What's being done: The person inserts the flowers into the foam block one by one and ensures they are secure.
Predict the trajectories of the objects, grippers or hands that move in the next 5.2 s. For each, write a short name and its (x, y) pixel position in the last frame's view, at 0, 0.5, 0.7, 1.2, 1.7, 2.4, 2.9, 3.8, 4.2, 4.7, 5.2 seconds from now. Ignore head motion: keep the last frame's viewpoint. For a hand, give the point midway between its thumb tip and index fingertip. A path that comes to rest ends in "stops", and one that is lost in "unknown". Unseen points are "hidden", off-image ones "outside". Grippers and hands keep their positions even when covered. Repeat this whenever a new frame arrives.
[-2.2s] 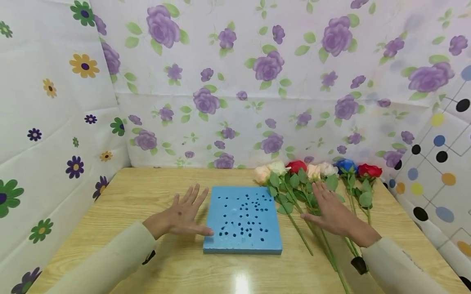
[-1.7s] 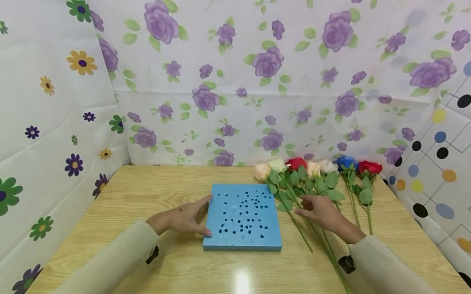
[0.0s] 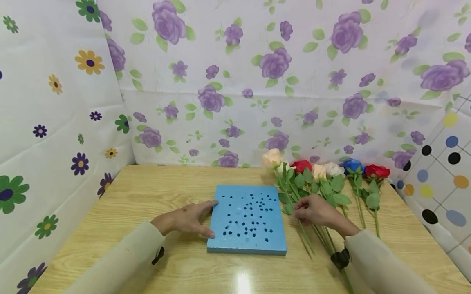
short-stemmed peach rose: (288, 195) (290, 180) (289, 173) (282, 162) (271, 154) (264, 149) (262, 149) (255, 145) (251, 144) (243, 141) (239, 141)
right hand: (289, 212) (288, 199) (287, 195) (280, 188) (268, 180) (260, 177) (257, 176) (250, 170) (246, 170) (238, 167) (234, 166)

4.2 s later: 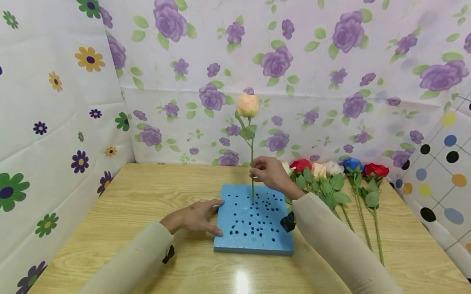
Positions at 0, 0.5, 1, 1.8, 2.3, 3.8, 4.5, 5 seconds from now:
short-stemmed peach rose: (252, 143) (244, 140) (240, 139) (231, 141) (227, 142) (224, 148) stops
right hand: (247, 168) (239, 165) (235, 164) (228, 165) (224, 167) (223, 175) (224, 178) (232, 174)

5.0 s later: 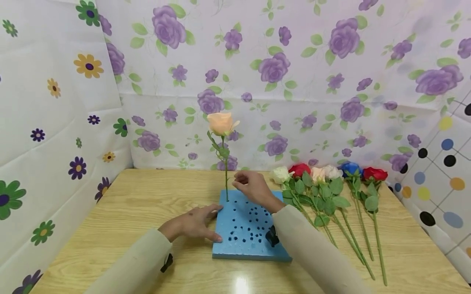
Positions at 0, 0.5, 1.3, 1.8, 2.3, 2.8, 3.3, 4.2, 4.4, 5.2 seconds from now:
cream-white rose: (305, 213) (305, 213) (305, 213) (305, 213) (305, 213) (305, 213) (306, 218) (303, 200) (302, 194) (298, 180)
right hand: (231, 179) (253, 179) (281, 184) (290, 191) (297, 198) (299, 207) (295, 216) (295, 196) (295, 193) (296, 183)

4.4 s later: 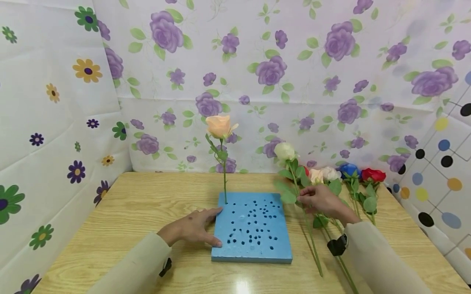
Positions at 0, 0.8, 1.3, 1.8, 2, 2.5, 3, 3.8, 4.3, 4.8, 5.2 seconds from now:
cream-white rose: (299, 196) (294, 182) (292, 166) (283, 153) (279, 149) (272, 141) (261, 139) (249, 139) (244, 138) (241, 141) (240, 143)
right hand: (294, 195) (294, 185) (286, 169) (277, 162) (275, 158) (266, 153) (257, 151) (244, 150) (239, 150) (236, 152) (235, 155)

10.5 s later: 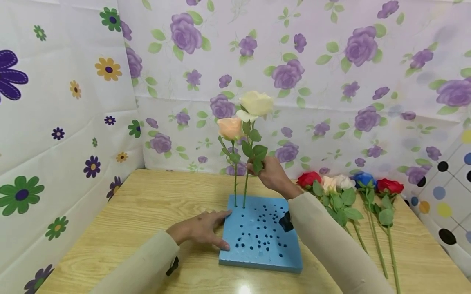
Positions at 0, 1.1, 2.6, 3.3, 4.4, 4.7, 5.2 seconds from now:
red rose: (325, 201) (325, 201) (325, 201) (337, 232) (328, 211) (325, 191) (316, 159)
right hand: (245, 167) (268, 177) (321, 206) (326, 223) (314, 201) (310, 188) (303, 165)

